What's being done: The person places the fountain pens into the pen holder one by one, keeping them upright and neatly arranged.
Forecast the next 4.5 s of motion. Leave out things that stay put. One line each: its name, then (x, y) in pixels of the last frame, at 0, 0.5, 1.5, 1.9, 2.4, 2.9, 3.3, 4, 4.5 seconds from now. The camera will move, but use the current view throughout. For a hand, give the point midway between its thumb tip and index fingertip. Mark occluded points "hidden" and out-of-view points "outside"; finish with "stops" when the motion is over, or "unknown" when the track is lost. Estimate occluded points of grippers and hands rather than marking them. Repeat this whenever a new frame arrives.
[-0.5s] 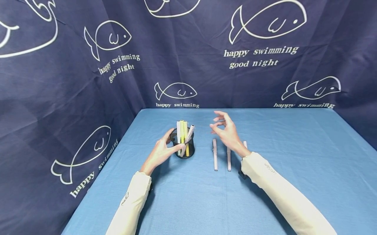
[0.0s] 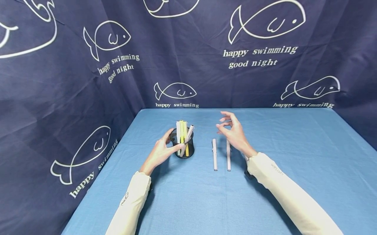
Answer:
right hand: (222, 119) (231, 119) (244, 121) (247, 122) (249, 128) (251, 132) (250, 135) (250, 142) (248, 143)

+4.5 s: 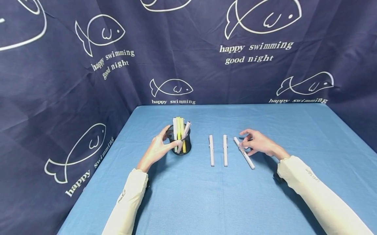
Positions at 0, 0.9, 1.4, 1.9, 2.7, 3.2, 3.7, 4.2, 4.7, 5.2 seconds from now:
pale lilac fountain pen: (244, 153) (244, 153) (243, 153) (245, 153) (245, 152) (244, 150) (242, 148) (239, 143) (232, 139) (226, 134)
right hand: (244, 139) (242, 142) (241, 143) (242, 142) (243, 141) (244, 139) (243, 135) (240, 130) (235, 126) (230, 121)

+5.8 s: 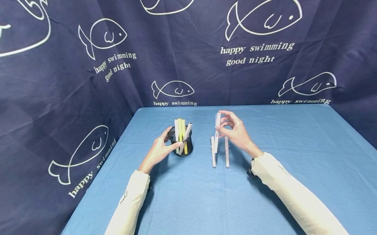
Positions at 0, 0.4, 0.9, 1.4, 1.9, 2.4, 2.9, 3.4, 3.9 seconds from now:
pale lilac fountain pen: (217, 133) (212, 132) (207, 132) (202, 132) (199, 131) (196, 128) (193, 125) (192, 123) (191, 121)
right hand: (221, 120) (216, 119) (210, 118) (206, 118) (203, 117) (200, 115) (198, 112) (197, 109) (197, 108)

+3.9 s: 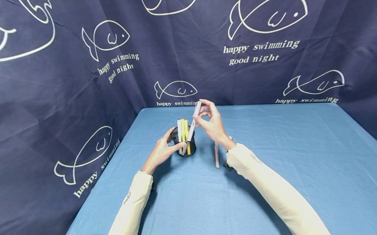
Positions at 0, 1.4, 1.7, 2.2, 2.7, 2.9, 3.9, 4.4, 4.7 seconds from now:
pale lilac fountain pen: (194, 121) (187, 136) hidden hidden hidden hidden hidden hidden hidden
right hand: (200, 108) (198, 109) (202, 111) (208, 112) (213, 113) (215, 114) (227, 120) (231, 124) (234, 126)

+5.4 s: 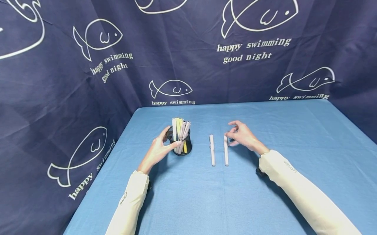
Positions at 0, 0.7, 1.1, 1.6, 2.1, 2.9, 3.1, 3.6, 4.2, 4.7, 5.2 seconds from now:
pale lilac fountain pen: (226, 150) (226, 150) (226, 150) (226, 150) (226, 150) (227, 149) (227, 149) (227, 149) (225, 148) (221, 144) (217, 142)
right hand: (231, 129) (231, 134) (231, 136) (230, 138) (229, 139) (228, 140) (229, 140) (229, 139) (227, 138) (223, 134) (219, 130)

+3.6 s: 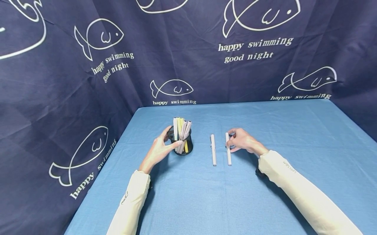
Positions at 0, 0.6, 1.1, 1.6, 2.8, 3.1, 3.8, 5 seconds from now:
pale lilac fountain pen: (229, 149) (226, 148) (222, 144) (218, 142) (212, 133) (210, 132) (203, 131) (196, 126)
right hand: (230, 139) (228, 138) (224, 134) (220, 130) (215, 122) (213, 120) (206, 119) (200, 114)

